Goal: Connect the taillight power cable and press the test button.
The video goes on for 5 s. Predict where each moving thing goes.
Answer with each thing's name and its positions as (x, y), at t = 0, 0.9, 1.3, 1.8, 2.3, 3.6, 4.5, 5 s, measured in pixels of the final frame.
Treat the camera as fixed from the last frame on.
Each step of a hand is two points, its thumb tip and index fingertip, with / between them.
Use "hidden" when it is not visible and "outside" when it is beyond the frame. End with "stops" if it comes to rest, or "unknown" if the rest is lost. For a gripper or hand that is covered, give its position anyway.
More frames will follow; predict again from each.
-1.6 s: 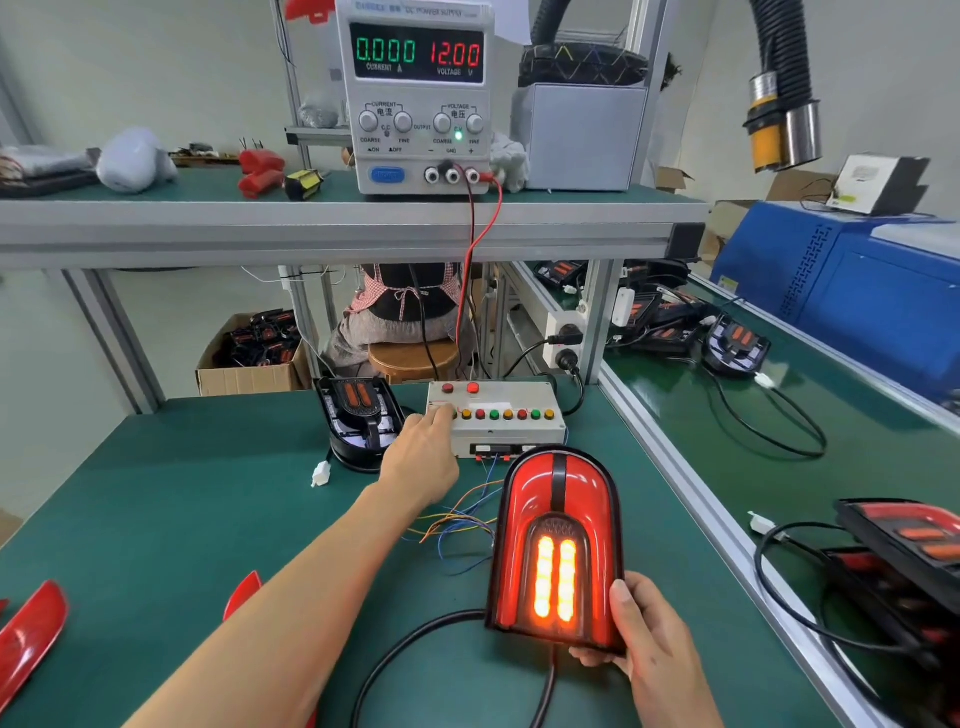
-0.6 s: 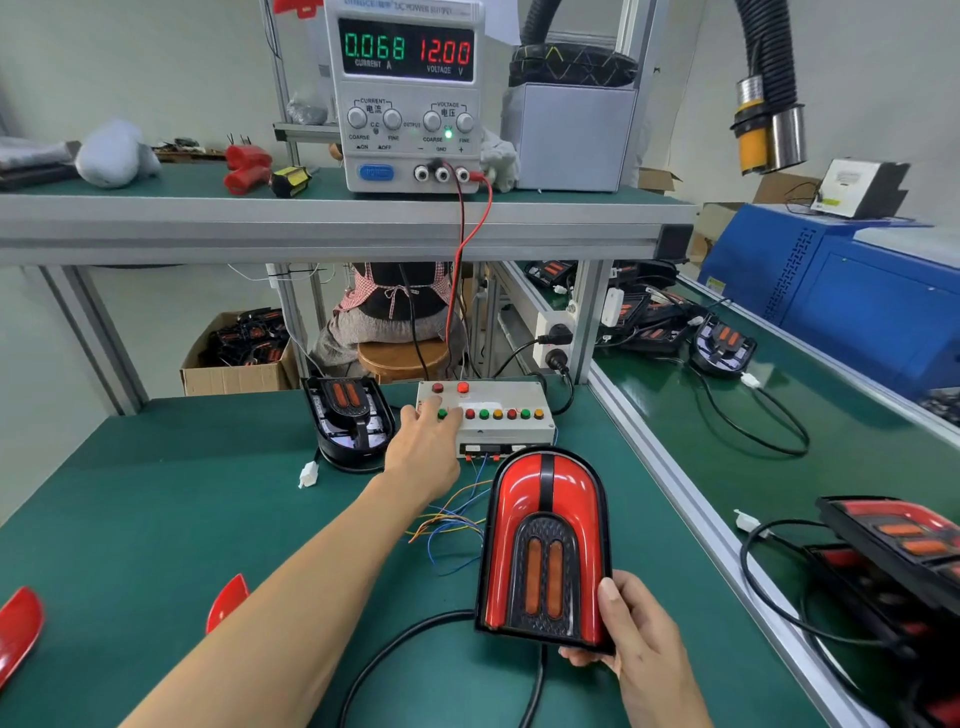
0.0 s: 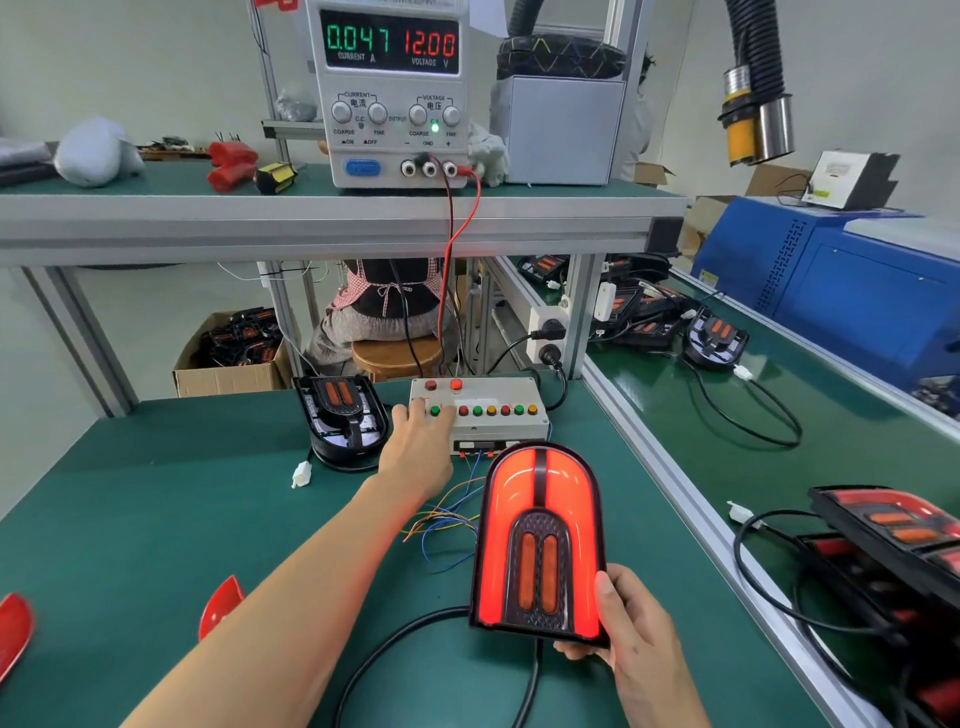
assembled red and black taillight: (538, 543) (540, 542) (540, 541) (586, 533) (599, 538) (597, 533) (576, 531) (613, 575)
colored test wires with white connector: (444, 518) (444, 518) (444, 518) (444, 518) (475, 545) (496, 601) (475, 572) (468, 557)
left hand: (437, 452)/(446, 403) (503, 435)/(516, 400) (505, 439)/(516, 402) (501, 435)/(506, 428) (477, 493)/(478, 483) (525, 601)/(517, 596) (496, 569)/(501, 563) (492, 559)/(498, 541)
right hand: (592, 582)/(569, 584) (591, 582)/(570, 582) (593, 582)/(570, 584) (639, 567)/(595, 579) (647, 564)/(605, 572) (648, 566)/(602, 576) (510, 598)/(527, 574) (513, 585)/(522, 592)

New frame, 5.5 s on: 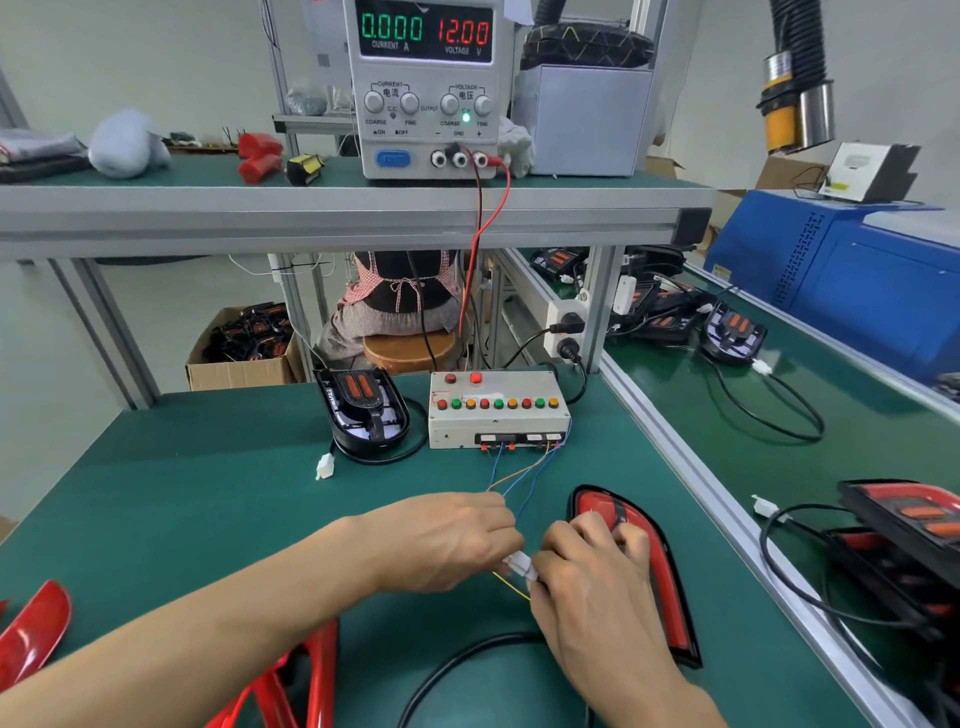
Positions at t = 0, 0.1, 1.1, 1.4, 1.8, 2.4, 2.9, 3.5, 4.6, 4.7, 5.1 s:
assembled red and black taillight: (653, 567) (650, 564) (610, 558) (630, 565) (648, 549) (652, 552) (641, 549) (641, 549) (693, 620) (726, 607) (726, 607)
colored test wires with white connector: (513, 561) (512, 564) (513, 563) (509, 530) (509, 530) (509, 530) (509, 530) (509, 530) (509, 566) (515, 568) (514, 539)
left hand: (517, 548)/(499, 552) (519, 553)/(497, 552) (528, 574)/(513, 543) (550, 463)/(536, 482) (541, 436)/(539, 425) (528, 447)/(539, 415) (523, 447)/(542, 415) (526, 444)/(544, 420) (511, 568)/(509, 558) (519, 567)/(511, 558) (518, 555)/(487, 570)
right hand: (540, 582)/(552, 599) (542, 589)/(551, 602) (645, 543)/(656, 538) (669, 567)/(665, 579) (709, 581)/(668, 587) (679, 599)/(661, 582) (660, 588)/(665, 553) (670, 577)/(656, 561) (601, 590)/(621, 555) (525, 604)/(551, 577) (530, 612)/(555, 615)

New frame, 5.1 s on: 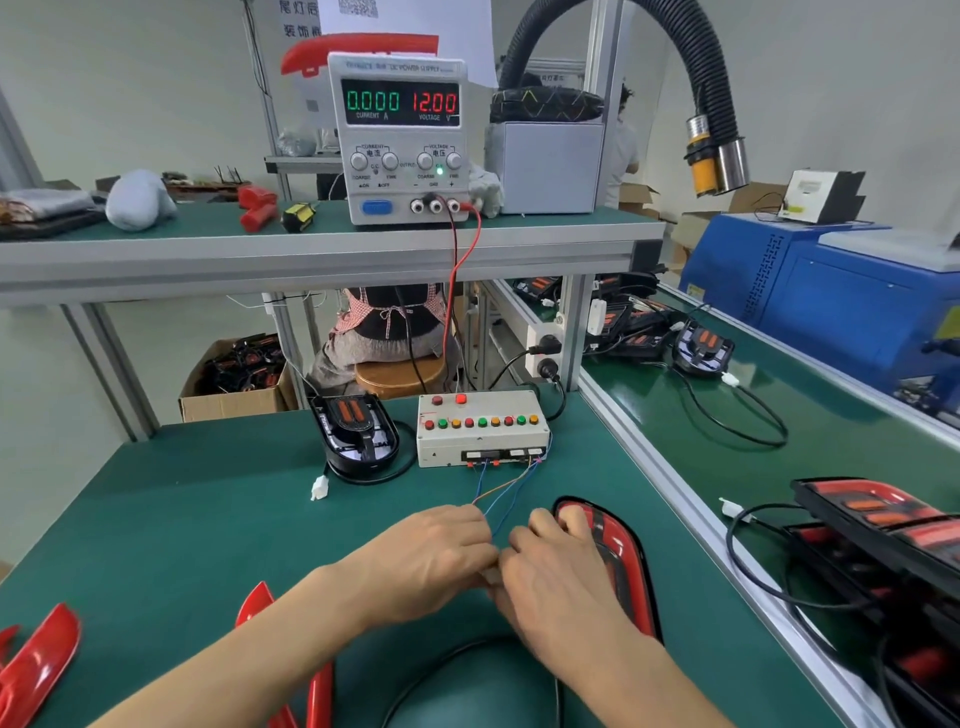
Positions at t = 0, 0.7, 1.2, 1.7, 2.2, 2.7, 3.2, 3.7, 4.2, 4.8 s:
assembled red and black taillight: (618, 563) (618, 563) (618, 563) (634, 612) (693, 681) hidden hidden hidden hidden outside
colored test wires with white connector: (492, 540) (497, 519) (469, 522) (455, 541) stops
left hand: (498, 558)/(470, 572) (507, 581)/(478, 591) (461, 590)/(461, 574) (546, 686)/(510, 660) (563, 696)/(549, 721) (623, 656)/(619, 656) (662, 605)/(663, 601) outside outside outside
right hand: (512, 612)/(534, 612) (513, 595)/(538, 608) (524, 602)/(516, 563) (643, 603)/(647, 635) (638, 627)/(622, 650) outside/(710, 696) outside/(783, 707) outside unknown

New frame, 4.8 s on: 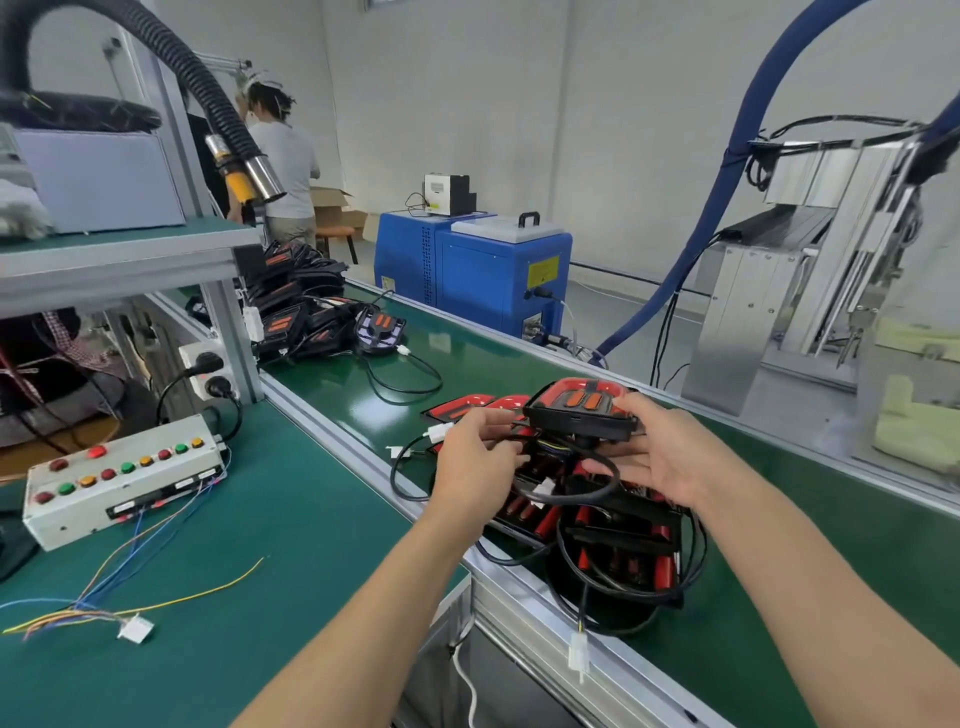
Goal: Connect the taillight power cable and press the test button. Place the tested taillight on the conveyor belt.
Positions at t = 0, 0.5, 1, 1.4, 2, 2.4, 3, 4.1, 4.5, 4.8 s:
assembled red and black taillight: (582, 408) (582, 418) (591, 408) (586, 397) (598, 393) (586, 391) hidden hidden hidden hidden
colored test wires with white connector: (84, 606) (84, 606) (84, 606) (84, 606) (84, 606) (84, 606) (47, 611) outside stops
black taillight base with cable: outside outside outside outside outside outside outside outside outside (158, 666)
left hand: (502, 449)/(517, 421) (489, 433)/(496, 433) (481, 445)/(488, 440) (532, 496)/(555, 467) (549, 536)/(566, 512) (494, 524)/(515, 507) (29, 580)/(43, 578) outside outside outside/(35, 631)
right hand: (601, 405)/(593, 424) (614, 422)/(635, 460) (613, 417)/(639, 438) (616, 433)/(637, 440) (587, 435)/(587, 444) (581, 408)/(582, 419) (190, 593)/(174, 603) (195, 625)/(177, 638) (139, 577)/(122, 564) (114, 487)/(56, 549)

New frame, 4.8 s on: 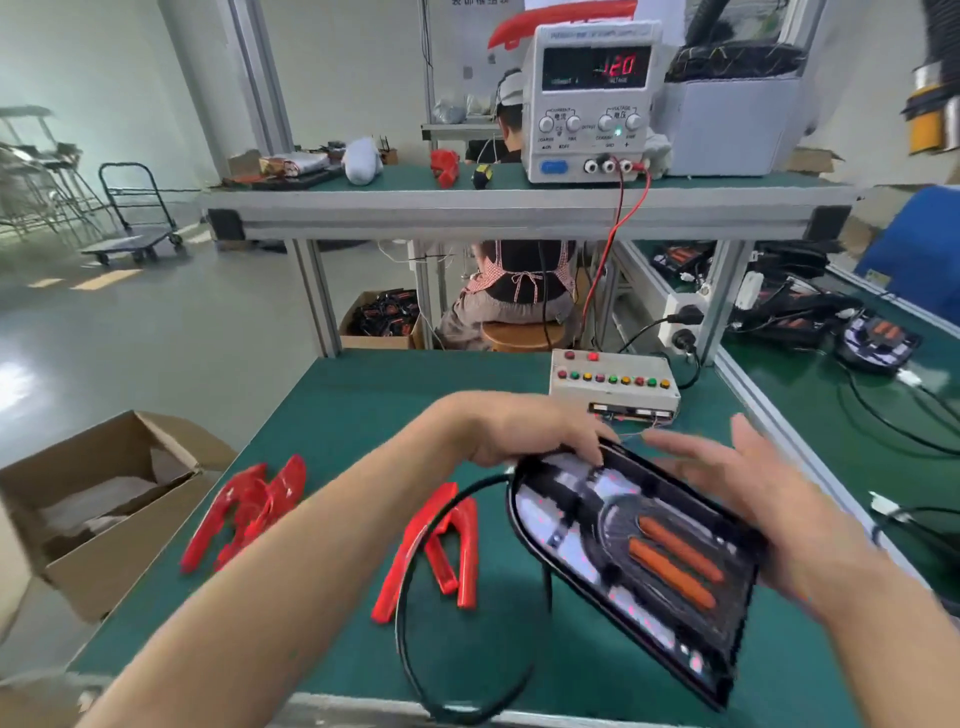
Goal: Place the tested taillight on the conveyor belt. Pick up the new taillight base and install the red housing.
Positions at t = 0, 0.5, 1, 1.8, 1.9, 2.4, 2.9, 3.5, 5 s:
black taillight base with cable: (638, 558) (644, 597) (624, 590) (655, 566) (655, 566) (624, 592) (632, 601) (636, 610) (629, 615)
curved red housing piece: (408, 552) (408, 552) (420, 530) (609, 505) (621, 510) (663, 555) (677, 564) (672, 569) (660, 578)
left hand: (584, 468)/(611, 484) (641, 490)/(646, 500) (428, 534)/(403, 542) (644, 515)/(642, 539) (654, 521)/(657, 546) (607, 467)/(598, 491) (651, 486)/(612, 518) (638, 482)/(606, 510) (644, 509)/(633, 515)
right hand: (704, 411)/(633, 433) (666, 567)/(645, 587) (647, 570)/(629, 598) (628, 604)/(639, 607) (631, 610)/(647, 621) (664, 589)/(700, 618) (662, 605)/(708, 637) (683, 650)/(705, 664) (679, 659)/(662, 614)

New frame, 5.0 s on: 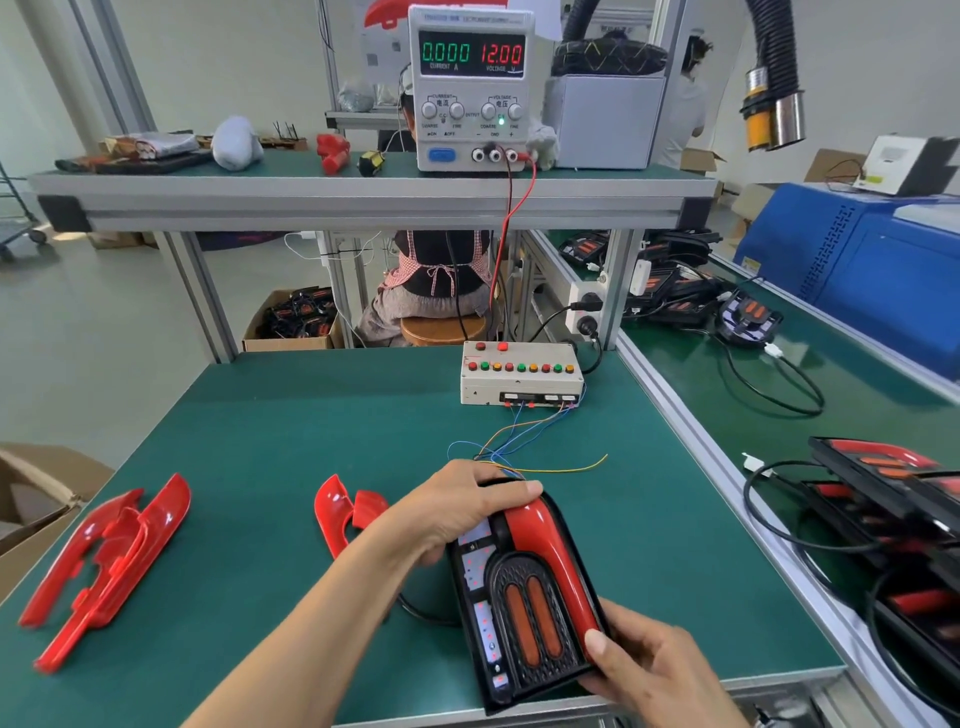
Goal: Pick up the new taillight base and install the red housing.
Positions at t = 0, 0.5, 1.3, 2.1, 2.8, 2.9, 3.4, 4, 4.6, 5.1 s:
black taillight base with cable: (528, 597) (526, 597) (534, 582) (543, 570) (538, 560) (536, 562) (543, 552) stops
curved red housing piece: (555, 557) (552, 551) (565, 556) (575, 546) (569, 530) (566, 531) (574, 514) stops
curved red housing piece: (120, 555) (120, 555) (120, 555) (120, 555) (120, 555) (120, 555) (120, 555) (117, 535) (164, 516) (448, 501)
left hand: (541, 492)/(535, 498) (539, 476)/(517, 506) (539, 489)/(533, 486) (554, 484)/(543, 480) (551, 482)/(536, 466) (550, 481)/(528, 464) (475, 472)/(471, 460) (157, 552)/(129, 542) (141, 540)/(144, 535) (438, 521)/(446, 534)
right hand: (575, 632)/(561, 591) (579, 634)/(559, 596) (545, 509)/(528, 504) (574, 513)/(552, 486) (574, 598)/(569, 574) (571, 596)/(565, 571) (576, 592)/(575, 573) (568, 590)/(570, 560) (571, 588)/(575, 577) (576, 587)/(576, 572)

